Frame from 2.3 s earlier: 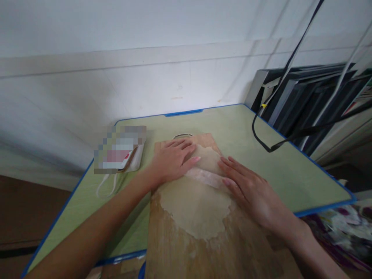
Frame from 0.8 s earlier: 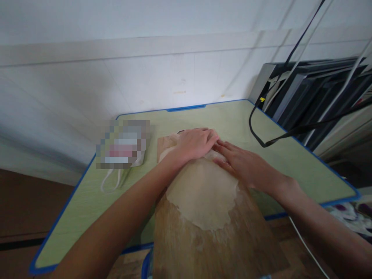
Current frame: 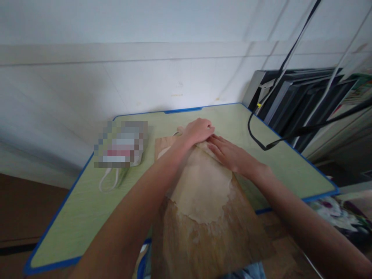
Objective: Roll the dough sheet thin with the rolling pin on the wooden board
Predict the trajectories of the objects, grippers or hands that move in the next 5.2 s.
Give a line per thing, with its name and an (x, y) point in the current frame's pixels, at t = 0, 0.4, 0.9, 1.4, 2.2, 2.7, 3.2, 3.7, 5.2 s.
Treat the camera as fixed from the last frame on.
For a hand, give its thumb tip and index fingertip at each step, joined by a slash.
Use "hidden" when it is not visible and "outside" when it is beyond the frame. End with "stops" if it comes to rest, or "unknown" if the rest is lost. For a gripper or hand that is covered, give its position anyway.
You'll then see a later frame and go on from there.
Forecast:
left hand: (211, 128)/(210, 133) (207, 134)/(204, 138) (202, 135)/(197, 141) (205, 125)/(201, 132) (202, 120)/(201, 122) (204, 120)/(204, 121) (204, 127)/(202, 129) (205, 131)/(197, 129) (199, 142)/(190, 143)
right hand: (208, 146)/(202, 139) (200, 156)/(200, 139) (201, 160)/(204, 144) (207, 153)/(211, 140) (219, 142)/(218, 150) (218, 141)/(219, 151) (214, 142)/(214, 150) (214, 140)/(213, 148) (204, 137)/(201, 138)

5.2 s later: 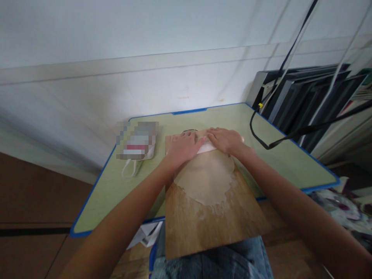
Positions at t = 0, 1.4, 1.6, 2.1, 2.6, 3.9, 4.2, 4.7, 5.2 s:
wooden rolling pin: (205, 147) (197, 138) (197, 137) (196, 137) (199, 141) (198, 145) (196, 145) (192, 141) (190, 137)
left hand: (203, 138)/(196, 140) (187, 122)/(186, 126) (187, 120)/(185, 124) (188, 119)/(185, 122) (191, 124)/(188, 126) (203, 150)/(195, 146) (200, 144)/(191, 140) (199, 140)/(188, 139) (201, 136)/(184, 138)
right hand: (208, 134)/(206, 136) (199, 117)/(205, 119) (197, 116)/(203, 118) (196, 116)/(202, 118) (202, 126)/(203, 129) (198, 141)/(192, 135) (192, 134)/(188, 134) (189, 132)/(185, 130) (187, 126)/(185, 127)

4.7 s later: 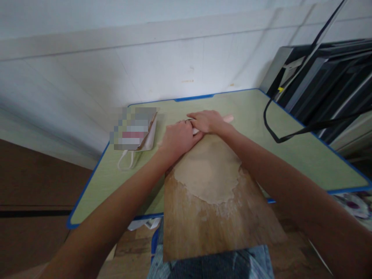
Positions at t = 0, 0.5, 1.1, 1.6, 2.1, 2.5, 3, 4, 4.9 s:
wooden rolling pin: (195, 131) (193, 126) (193, 125) (192, 125) (192, 125) (194, 126) (194, 130) (196, 137) (194, 124)
left hand: (203, 130)/(191, 129) (205, 125)/(186, 128) (201, 119)/(190, 124) (201, 118)/(195, 122) (200, 119)/(195, 122) (197, 118)/(195, 123) (186, 122)/(188, 126) (195, 138)/(193, 130) (186, 107)/(183, 113)
right hand: (192, 120)/(188, 118) (190, 114)/(188, 115) (192, 105)/(189, 104) (191, 103)/(190, 102) (192, 105)/(190, 104) (188, 115)/(191, 110) (192, 117)/(191, 122) (199, 138)/(194, 127) (194, 106)/(194, 111)

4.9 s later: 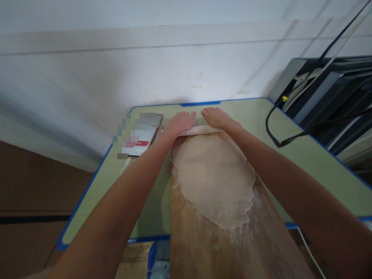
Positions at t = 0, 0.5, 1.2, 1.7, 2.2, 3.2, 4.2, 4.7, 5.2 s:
wooden rolling pin: (201, 130) (201, 131) (205, 143) (208, 151) (208, 136) (207, 136) (206, 133) (209, 141) (210, 143)
left hand: (194, 113)/(190, 119) (196, 115)/(191, 122) (199, 142)/(196, 138) (206, 160)/(199, 140) (202, 125)/(197, 129) (204, 126)/(196, 133) (202, 120)/(193, 126) (202, 139)/(199, 136) (199, 148)/(200, 142)
right hand: (202, 113)/(202, 117) (202, 115)/(202, 119) (210, 139)/(207, 136) (223, 156)/(214, 140) (215, 124)/(212, 124) (218, 126)/(215, 129) (217, 123)/(214, 124) (222, 137)/(214, 133) (221, 147)/(215, 138)

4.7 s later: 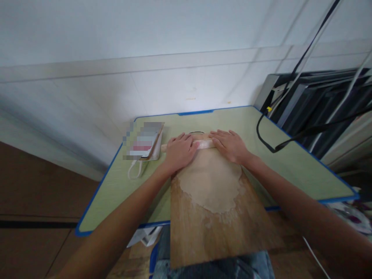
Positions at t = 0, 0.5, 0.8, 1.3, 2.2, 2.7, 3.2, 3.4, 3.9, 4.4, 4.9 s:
wooden rolling pin: (203, 144) (204, 146) (203, 146) (202, 147) (202, 146) (202, 148) (203, 151) (203, 151) (202, 152) stops
flat dough sheet: (210, 176) (210, 176) (208, 176) (209, 178) (208, 180) (209, 180) (209, 181) stops
left hand: (196, 142)/(194, 140) (194, 150)/(195, 145) (197, 151)/(203, 144) (197, 151)/(202, 144) (190, 150)/(191, 144) (189, 153)/(193, 146) (194, 152)/(196, 148) (195, 152)/(196, 147) (195, 155)/(198, 149) (196, 158)/(200, 150) (196, 158)/(199, 150)
right hand: (213, 140)/(208, 137) (213, 148)/(208, 141) (208, 148)/(199, 141) (210, 150)/(202, 144) (216, 147)/(211, 144) (218, 150)/(210, 147) (216, 151)/(209, 147) (214, 150)/(210, 148) (211, 153)/(212, 154) (216, 156)/(211, 153) (219, 145)/(213, 147)

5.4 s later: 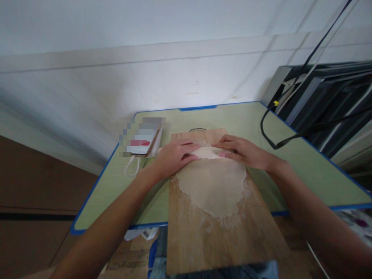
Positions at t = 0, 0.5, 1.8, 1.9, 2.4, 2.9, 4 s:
wooden rolling pin: (204, 153) (207, 154) (209, 176) (210, 176) (209, 181) (207, 168) (210, 187)
flat dough sheet: (212, 183) (211, 182) (214, 190) (215, 192) (216, 198) (213, 187) (217, 192)
left hand: (198, 157)/(199, 147) (203, 160)/(201, 150) (216, 213)/(205, 174) (209, 188)/(202, 175) (211, 171)/(209, 165) (206, 149)/(205, 151) (214, 198)/(215, 174)
right hand: (219, 155)/(211, 154) (209, 150)/(201, 147) (222, 187)/(214, 165) (223, 176)/(214, 158) (215, 172)/(208, 160) (209, 150)/(204, 148) (218, 187)/(209, 171)

